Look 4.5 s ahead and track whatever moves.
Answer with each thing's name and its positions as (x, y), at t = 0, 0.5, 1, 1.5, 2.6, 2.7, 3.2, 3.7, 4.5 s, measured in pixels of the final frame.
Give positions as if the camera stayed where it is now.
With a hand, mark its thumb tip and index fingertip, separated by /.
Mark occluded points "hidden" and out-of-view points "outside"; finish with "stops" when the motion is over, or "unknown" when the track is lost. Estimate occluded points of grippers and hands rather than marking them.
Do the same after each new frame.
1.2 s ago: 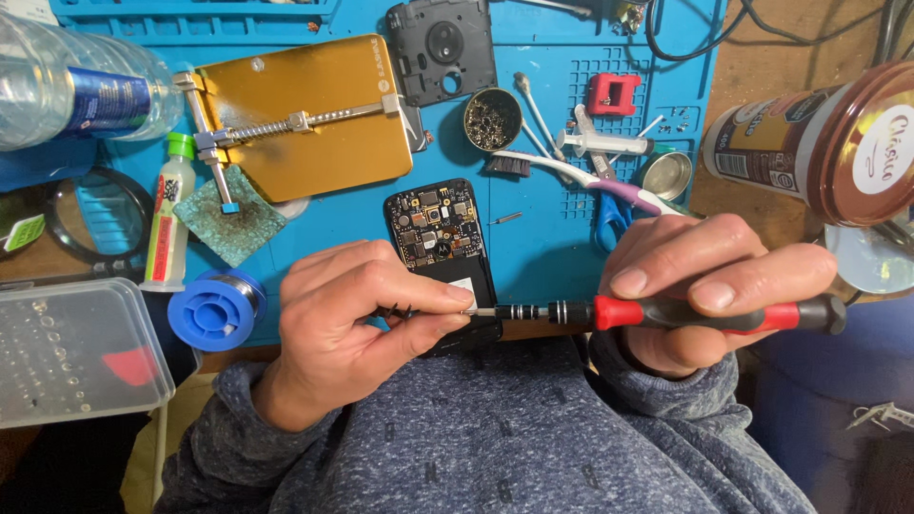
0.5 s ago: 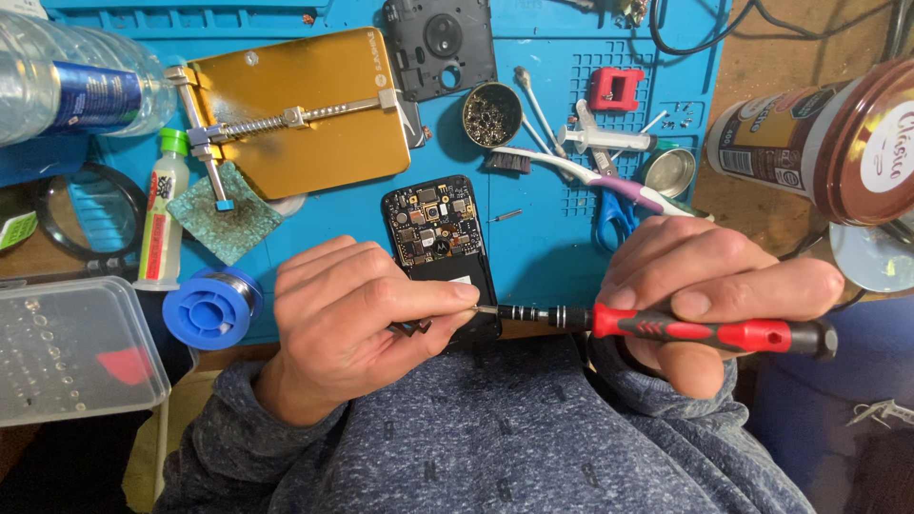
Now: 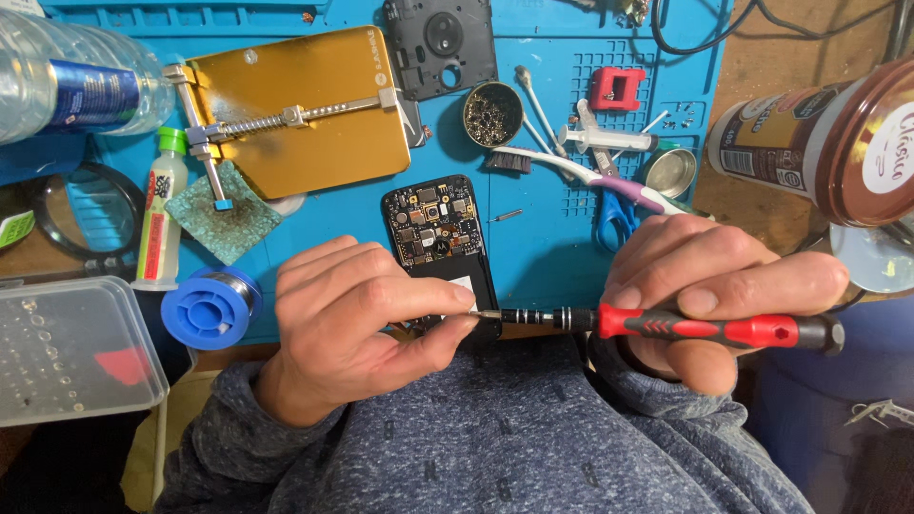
red and black precision screwdriver: (671, 326) (663, 314) (658, 290) (702, 272) (655, 266) (637, 273) (588, 277) (576, 273) (520, 294)
small black plastic part: (413, 326) (405, 324) (372, 314) (369, 342) hidden hidden hidden hidden hidden
left hand: (476, 301)/(462, 295) (468, 287)/(456, 297) (449, 308)/(424, 289) (354, 349)/(387, 315) (401, 264)/(413, 254) (403, 264)/(419, 263) (426, 285)/(428, 265) (425, 284)/(431, 261) (422, 270)/(429, 269)
right hand: (708, 392)/(722, 305) (693, 372)/(706, 284) (705, 329)/(701, 258) (765, 322)/(781, 249) (725, 297)/(793, 260) (719, 318)/(692, 232) (696, 311)/(626, 250) (691, 308)/(615, 250) (528, 327)/(606, 357)

